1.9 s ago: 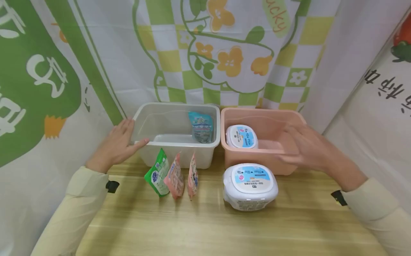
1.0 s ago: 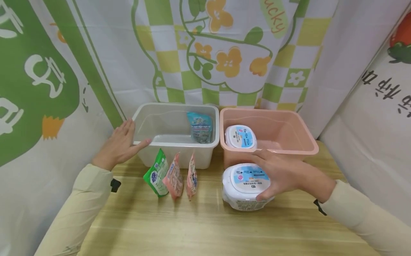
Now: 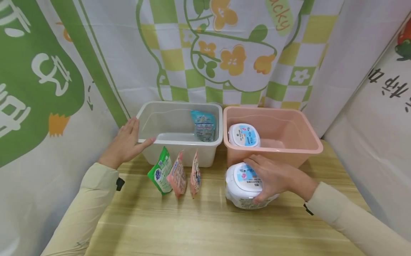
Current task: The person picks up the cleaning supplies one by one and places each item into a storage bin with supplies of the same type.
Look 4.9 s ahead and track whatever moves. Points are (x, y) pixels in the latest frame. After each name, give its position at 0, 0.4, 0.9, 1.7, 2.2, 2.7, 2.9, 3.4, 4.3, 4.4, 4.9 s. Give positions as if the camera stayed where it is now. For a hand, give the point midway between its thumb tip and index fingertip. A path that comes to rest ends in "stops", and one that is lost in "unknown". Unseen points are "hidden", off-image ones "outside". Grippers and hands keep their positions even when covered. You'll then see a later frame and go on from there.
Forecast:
white plastic tub with blue label: (252, 186) (252, 185) (252, 186) (255, 187) (262, 187) (270, 183) (274, 180) (281, 169) (289, 133) (290, 129) (287, 116)
right hand: (241, 178) (240, 178) (240, 178) (243, 179) (250, 179) (257, 174) (259, 169) (267, 159) (276, 127) (276, 123) (275, 110)

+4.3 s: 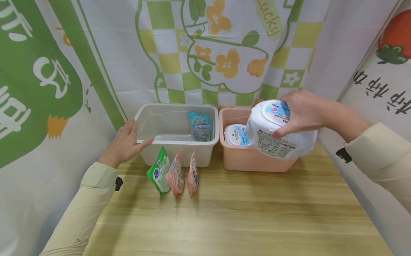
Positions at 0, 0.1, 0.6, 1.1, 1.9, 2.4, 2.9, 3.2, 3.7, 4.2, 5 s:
white plastic tub with blue label: (281, 130) (281, 127) (279, 115) (280, 113) (280, 119) (277, 124) (274, 128) (273, 130) (273, 133) (273, 134) (273, 136)
right hand: (269, 125) (269, 122) (267, 110) (265, 105) (268, 112) (265, 117) (263, 123) (262, 126) (261, 128) (262, 131) (264, 136)

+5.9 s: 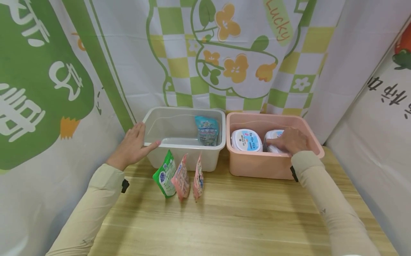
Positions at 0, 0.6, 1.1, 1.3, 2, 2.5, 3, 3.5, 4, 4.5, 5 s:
right hand: (268, 142) (268, 142) (268, 145) (268, 146) (273, 139) (272, 133) (291, 138) (293, 141) unknown

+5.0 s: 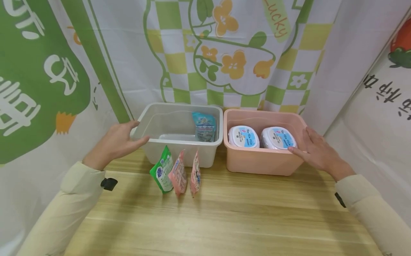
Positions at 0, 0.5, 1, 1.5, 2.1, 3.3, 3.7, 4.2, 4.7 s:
green refill pouch: (163, 171) (163, 171) (163, 171) (163, 171) (164, 171) (161, 170) (158, 169) (156, 166) (153, 162)
left hand: (140, 130) (142, 143) (148, 155) (154, 163) (156, 164) (155, 163) (152, 162) (150, 158) (147, 154)

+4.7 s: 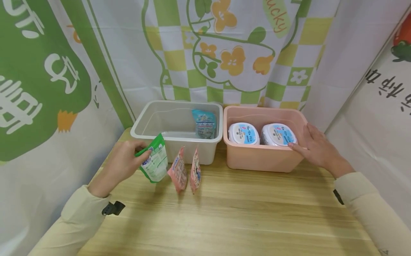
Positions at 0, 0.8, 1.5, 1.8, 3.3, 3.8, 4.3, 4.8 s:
green refill pouch: (153, 159) (148, 149) (143, 141) (141, 133) (146, 102) (149, 106) (151, 111) (154, 115)
left hand: (146, 152) (140, 141) (136, 131) (134, 124) (139, 87) (142, 92) (144, 99) (147, 104)

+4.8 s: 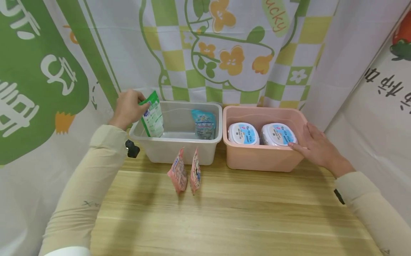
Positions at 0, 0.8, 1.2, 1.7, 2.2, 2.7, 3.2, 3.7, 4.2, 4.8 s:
green refill pouch: (152, 116) (154, 121) (155, 122) (156, 123) (155, 126) stops
left hand: (145, 104) (147, 111) (148, 114) (149, 117) (149, 120) (150, 123) (149, 125) stops

